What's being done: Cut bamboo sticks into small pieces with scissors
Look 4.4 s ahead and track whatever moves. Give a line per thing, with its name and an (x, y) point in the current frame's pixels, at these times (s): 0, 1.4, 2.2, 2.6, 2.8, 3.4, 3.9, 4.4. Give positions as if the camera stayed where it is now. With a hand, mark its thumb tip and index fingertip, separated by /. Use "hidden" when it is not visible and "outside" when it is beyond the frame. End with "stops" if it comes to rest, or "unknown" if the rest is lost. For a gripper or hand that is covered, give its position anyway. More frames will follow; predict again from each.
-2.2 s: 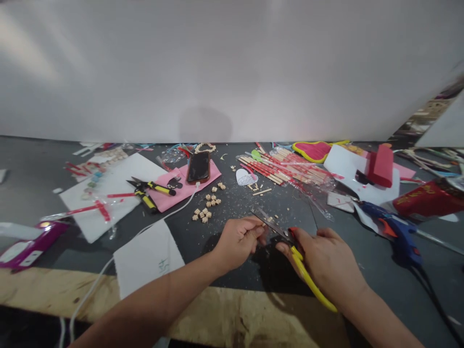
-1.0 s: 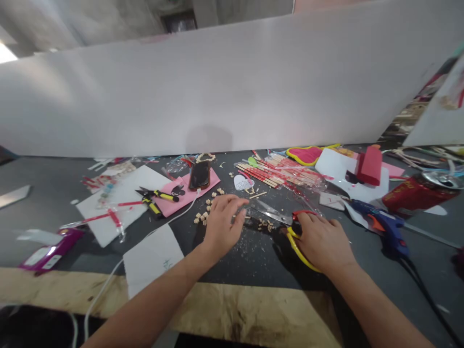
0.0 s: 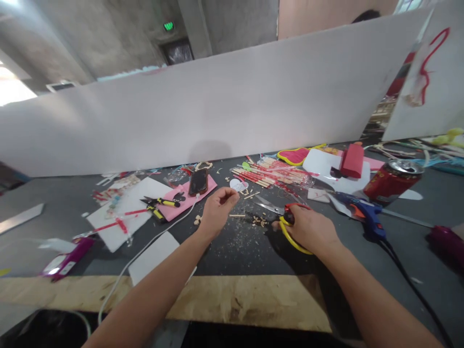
scissors with yellow and red handles: (284, 215) (269, 220) (285, 204) (289, 201) (289, 205) (291, 207) (274, 212) (272, 209)
left hand: (238, 197)/(239, 198) (246, 208)/(242, 212) (250, 217)/(255, 216) (233, 211)/(240, 207) (238, 215)/(240, 214) (241, 210)/(244, 210) (242, 217)/(245, 216) (239, 215)/(245, 212)
right hand: (277, 220)/(288, 214) (271, 225)/(276, 214) (276, 210)/(287, 209) (287, 210)/(295, 203) (289, 213)/(299, 209) (296, 216)/(303, 212) (274, 212)/(276, 209) (252, 215)/(254, 218)

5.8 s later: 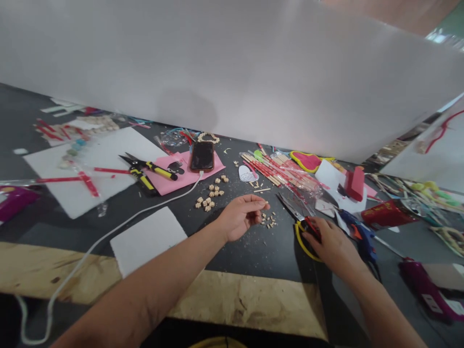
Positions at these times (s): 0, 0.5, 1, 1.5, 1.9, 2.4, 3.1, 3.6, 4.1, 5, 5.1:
scissors with yellow and red handles: (300, 220) (337, 212) (287, 219) (281, 227) (281, 228) (283, 231) (289, 224) (282, 225) (281, 228) stops
short bamboo stick: (263, 207) (261, 205) (258, 197) (264, 202) (262, 204) (263, 206) (266, 201) (264, 205) stops
right hand: (305, 232)/(307, 221) (333, 223)/(333, 205) (279, 234)/(283, 208) (277, 237)/(278, 214) (276, 238)/(278, 213) (278, 238)/(280, 217) (278, 239)/(285, 208) (274, 240)/(280, 210) (275, 240)/(280, 213) (278, 236)/(280, 215) (279, 235)/(281, 216)

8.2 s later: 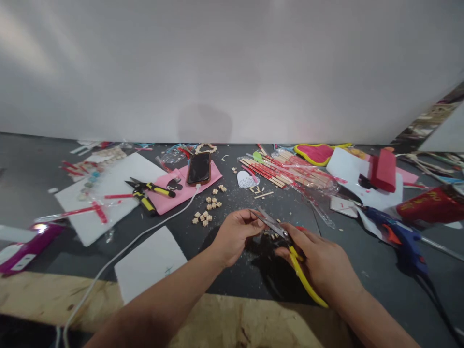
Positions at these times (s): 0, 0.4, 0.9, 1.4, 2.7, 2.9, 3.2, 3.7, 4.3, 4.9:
right hand: (282, 249)/(282, 228) (281, 253)/(287, 218) (278, 254)/(284, 220) (278, 255)/(283, 220) (280, 254)/(283, 219) (280, 254)/(283, 220) (280, 250)/(280, 224) (278, 254)/(280, 224) (282, 249)/(286, 231) (279, 256)/(284, 220)

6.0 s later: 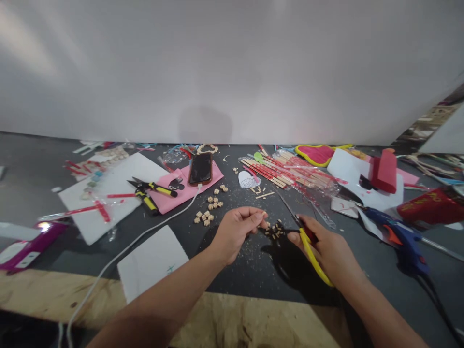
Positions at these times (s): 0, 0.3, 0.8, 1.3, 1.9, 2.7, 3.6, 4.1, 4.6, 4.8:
scissors with yellow and red handles: (302, 229) (313, 223) (315, 221) (309, 221) (303, 220) (298, 221) stops
short bamboo stick: (264, 215) (269, 228) (260, 227) (259, 223) (258, 218) (265, 228) (265, 225) stops
left hand: (264, 213)/(268, 217) (270, 228)/(272, 232) (257, 222)/(262, 222) (255, 222)/(254, 227) (260, 218)/(263, 219) (264, 228)/(263, 231) (264, 228)/(263, 232) (264, 224)/(263, 227) stops
right hand: (293, 233)/(295, 217) (302, 228)/(303, 213) (306, 225)/(307, 211) unknown

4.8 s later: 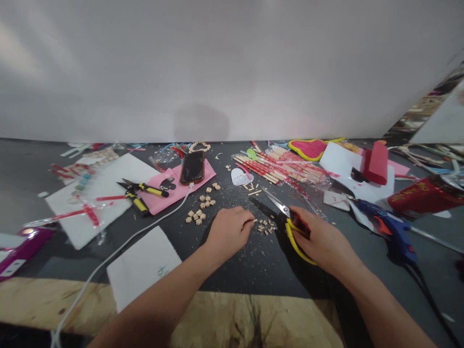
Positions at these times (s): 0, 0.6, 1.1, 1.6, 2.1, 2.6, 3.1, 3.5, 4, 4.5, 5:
scissors with yellow and red handles: (289, 215) (289, 215) (288, 215) (288, 214) (284, 226) (277, 228) (281, 231) (283, 229) (282, 229) (283, 232) (283, 233)
short bamboo stick: (255, 220) hidden hidden hidden (246, 201) (245, 205) (249, 208) (249, 209) (247, 213) stops
left hand: (253, 221)/(255, 224) (257, 224)/(258, 228) (256, 224)/(258, 228) (256, 224)/(257, 228) (247, 203)/(248, 204) (250, 206)/(251, 206) (251, 209)/(252, 209) (251, 212)/(252, 211) (253, 220)/(256, 218) stops
right hand: (294, 228)/(289, 209) (294, 227)/(289, 209) (294, 228)/(289, 210) (294, 228)/(289, 209) (279, 247)/(280, 213) (273, 247)/(273, 215) (277, 238)/(288, 216) (274, 244)/(287, 225) (276, 246)/(285, 227) (284, 240)/(286, 234) (282, 239)/(281, 232)

